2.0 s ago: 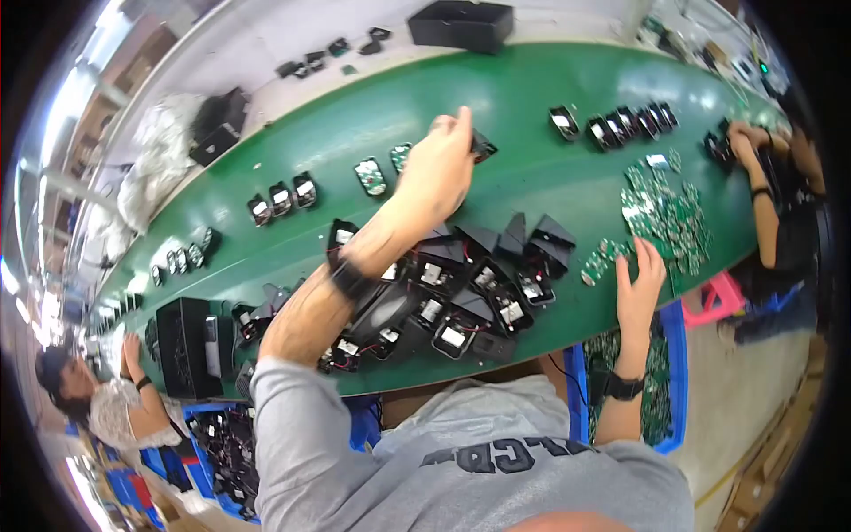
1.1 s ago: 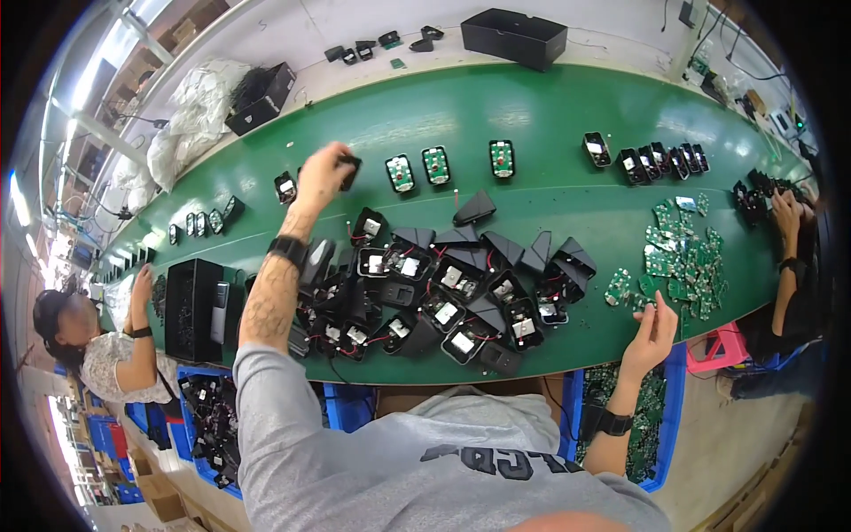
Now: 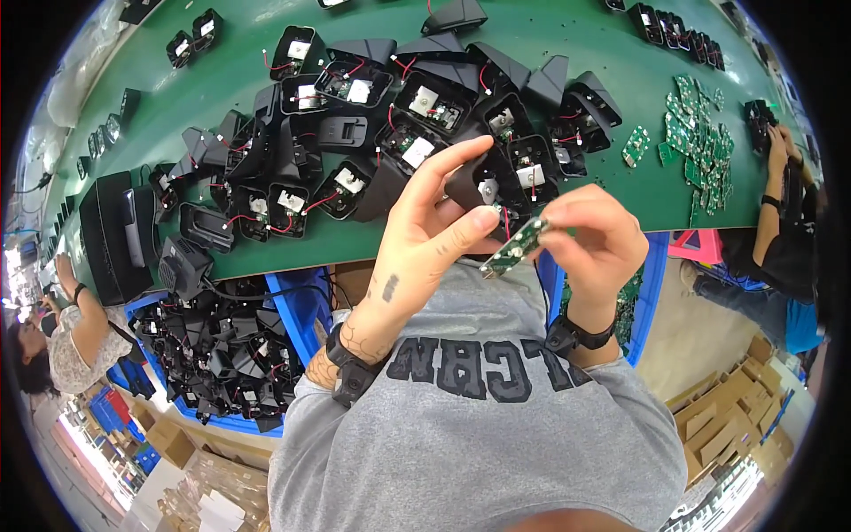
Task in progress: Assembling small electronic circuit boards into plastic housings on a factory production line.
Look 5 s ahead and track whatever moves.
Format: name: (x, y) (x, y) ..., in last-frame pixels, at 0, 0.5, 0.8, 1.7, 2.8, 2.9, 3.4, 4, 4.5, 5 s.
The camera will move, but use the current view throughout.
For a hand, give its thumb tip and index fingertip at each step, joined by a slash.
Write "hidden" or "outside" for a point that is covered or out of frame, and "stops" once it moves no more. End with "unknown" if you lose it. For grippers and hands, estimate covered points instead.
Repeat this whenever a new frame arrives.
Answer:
black plastic housing: (492, 190) (502, 211) (508, 210) (529, 215) (532, 212) (528, 211) (511, 197) (510, 203) (510, 197) (517, 199)
green circuit board: (515, 249) (514, 222) (513, 213) (528, 217) (530, 208) (527, 209) (521, 206) (517, 202) stops
left hand: (492, 212)/(473, 138) (496, 208)/(496, 155) (507, 232)/(506, 154) (511, 239)/(510, 161) (507, 217)/(494, 162) (508, 215)/(489, 164) (504, 224)/(478, 171) (516, 233)/(503, 182) (503, 218)/(478, 169) (487, 195)/(484, 158)
right hand: (535, 233)/(552, 207) (530, 196)/(533, 177) (525, 187)/(534, 162) (523, 222)/(517, 163) (564, 197)/(548, 191) (565, 202)/(548, 197) (539, 220)/(542, 212) (540, 229)/(543, 219) (525, 212)/(540, 199) (541, 226)/(546, 211)

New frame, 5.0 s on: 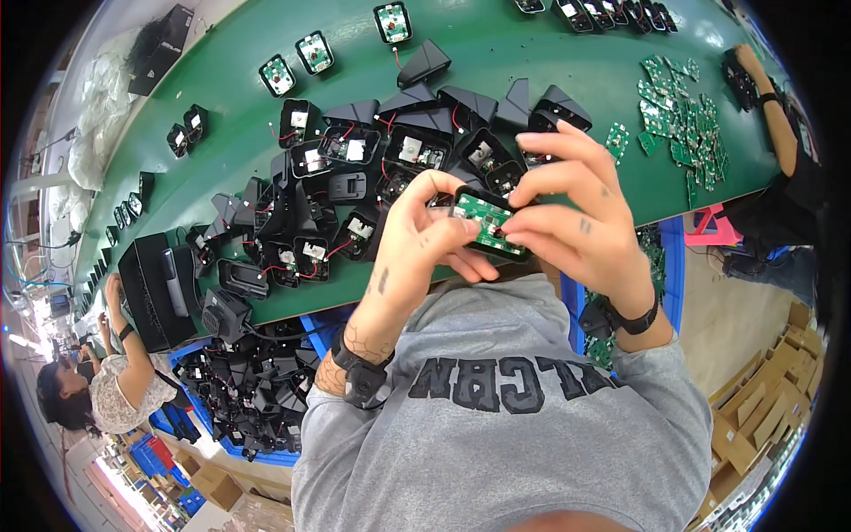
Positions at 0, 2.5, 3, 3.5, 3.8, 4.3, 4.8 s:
black plastic housing: (489, 223) (414, 12) stops
green circuit board: (488, 223) (413, 10) stops
black plastic housing: (195, 122) (258, 152) (223, 264) (450, 203) (468, 195) (475, 186) (453, 183)
green circuit board: (616, 142) (616, 142) (616, 141) (624, 156) (601, 159) (603, 180) (565, 206)
left hand: (470, 224)/(467, 191) (272, 178)/(254, 151) (223, 241)/(205, 201) (428, 200)/(442, 152) (443, 177)/(462, 152) (459, 188)/(449, 132) (459, 193)/(422, 139)

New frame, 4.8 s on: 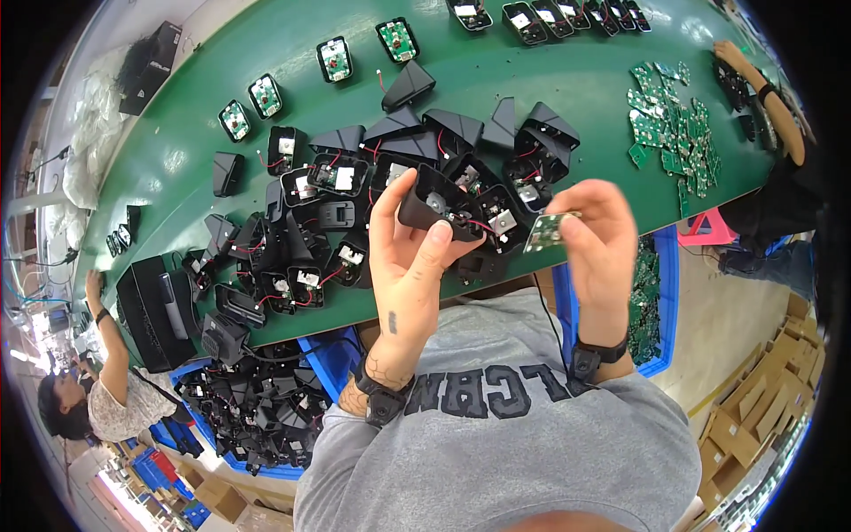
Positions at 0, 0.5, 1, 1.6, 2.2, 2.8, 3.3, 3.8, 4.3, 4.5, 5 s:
black plastic housing: (440, 209) (442, 214) (448, 215) (456, 221) (470, 223) (491, 237) (504, 237) (500, 241) stops
green circuit board: (551, 230) (561, 207) (556, 226) (523, 248) (505, 244) (515, 249) (512, 239) (499, 245) stops
left hand: (445, 225)/(407, 169) (441, 232)/(408, 174) (448, 231)/(421, 173) (462, 235)/(435, 176) (468, 242)/(449, 179) (488, 265)/(478, 179) (497, 272)/(480, 179) (518, 276)/(473, 174) (512, 261)/(495, 180) stops
right hand: (566, 222)/(569, 183) (557, 226)/(554, 190) (569, 221)/(567, 183) (536, 232)/(529, 202) (518, 229)/(511, 202) (526, 219)/(512, 201) (528, 212)/(527, 193) (514, 240)/(515, 193) (509, 238)/(509, 195) (503, 246)/(504, 202) (502, 248)/(506, 212)

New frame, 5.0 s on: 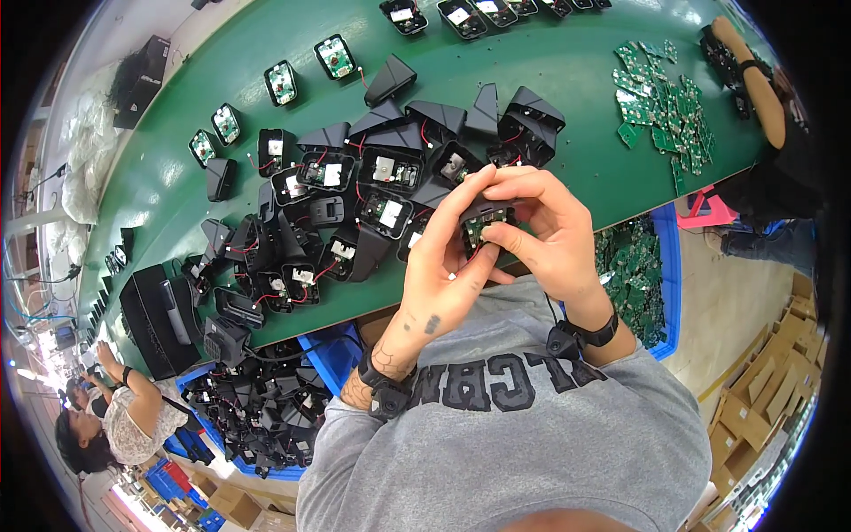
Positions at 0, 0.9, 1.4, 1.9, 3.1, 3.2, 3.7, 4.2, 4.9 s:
black plastic housing: (487, 229) (486, 239) (466, 207) (472, 210) (464, 210) (450, 212) (429, 212) (466, 122) (478, 63)
green circuit board: (487, 229) (485, 237) (466, 202) (472, 212) (469, 215) (458, 216) (431, 211) (449, 147) (474, 62)
left hand: (497, 244)/(479, 163) (494, 250)/(489, 189) (494, 251)/(431, 150) (496, 252)/(449, 172) (462, 238)/(442, 179) (458, 237)/(441, 179) (405, 209)/(441, 178) (465, 139)/(450, 52) (470, 63)/(456, 34)
right hand: (489, 232)/(489, 195) (479, 249)/(475, 203) (482, 242)/(478, 225) (498, 212)/(495, 212) (499, 226)/(506, 214) (491, 226)/(502, 213) (476, 236)/(464, 229) (492, 133)/(496, 126) (504, 133)/(509, 45)

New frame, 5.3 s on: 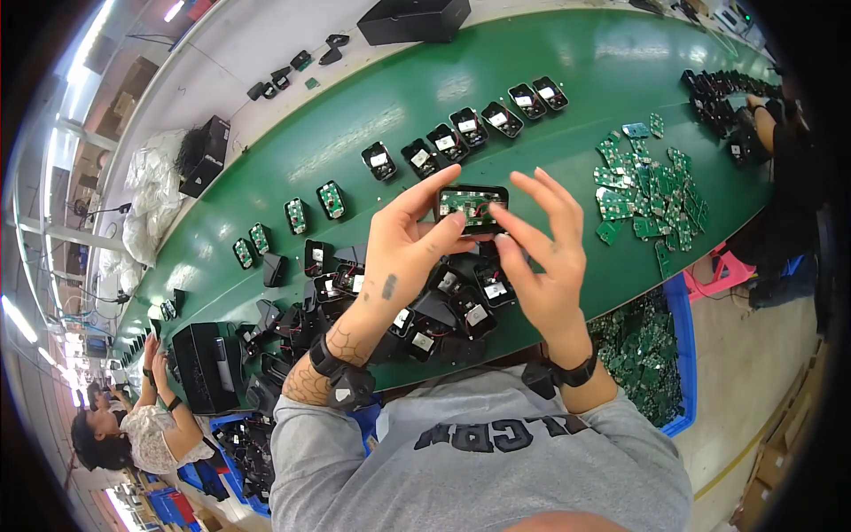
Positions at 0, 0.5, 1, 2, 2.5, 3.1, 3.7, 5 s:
black plastic housing: (472, 210) (478, 216) (473, 303) (348, 174) (306, 213) stops
green circuit board: (471, 209) (480, 215) (471, 303) (349, 178) (306, 213) stops
black plastic housing: (379, 161) (379, 161) (379, 161) (379, 161) (376, 195) (450, 337) (446, 339) (470, 335)
green circuit board: hidden hidden hidden (614, 224) (576, 281) (505, 318) (498, 314) (468, 334)
left hand: (460, 216)/(456, 169) (474, 230)/(467, 176) (460, 299)/(485, 288) (351, 150)/(352, 139) (361, 195)/(374, 178) (444, 345)/(455, 299) (443, 350)/(455, 305) (467, 358)/(462, 293)
right hand: (513, 237)/(501, 208) (500, 236)/(500, 221) (482, 310)/(497, 276) (614, 234)/(616, 219) (588, 270)/(593, 255) (507, 294)/(506, 288) (502, 292)/(500, 290) (469, 333)/(475, 285)

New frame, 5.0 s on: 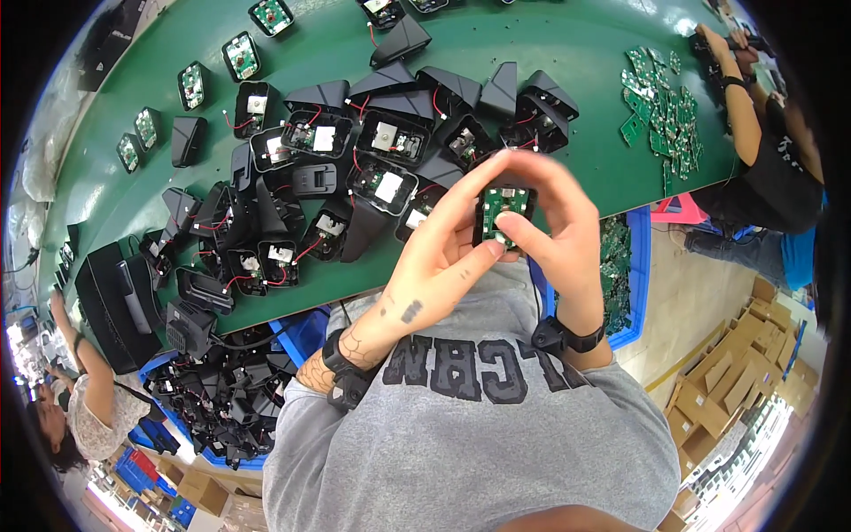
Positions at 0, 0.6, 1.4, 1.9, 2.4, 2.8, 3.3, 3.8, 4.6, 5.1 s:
black plastic housing: (504, 218) (545, 210) (499, 209) (504, 190) (503, 207) (499, 212) (495, 212) (497, 207) (490, 217) (498, 251)
green circuit board: (504, 217) (545, 214) (501, 212) (507, 194) (506, 210) (511, 221) hidden hidden (491, 218) (499, 252)
left hand: (503, 250)/(497, 159) (527, 256)/(524, 155) (501, 244)/(480, 164) (519, 230)/(506, 146) (500, 223)/(493, 153) (495, 236)/(503, 167) (497, 238)/(504, 174) (498, 235)/(507, 169) (476, 210)/(500, 189) (482, 223)/(506, 234)
right hand: (504, 214)/(519, 151) (540, 215)/(550, 153) (519, 220)/(518, 160) (521, 214)/(525, 200) (538, 232)/(543, 229) (527, 226)/(539, 221) (520, 231)/(527, 225) (529, 220)/(526, 209) (520, 230)/(529, 193) (547, 272)/(531, 264)

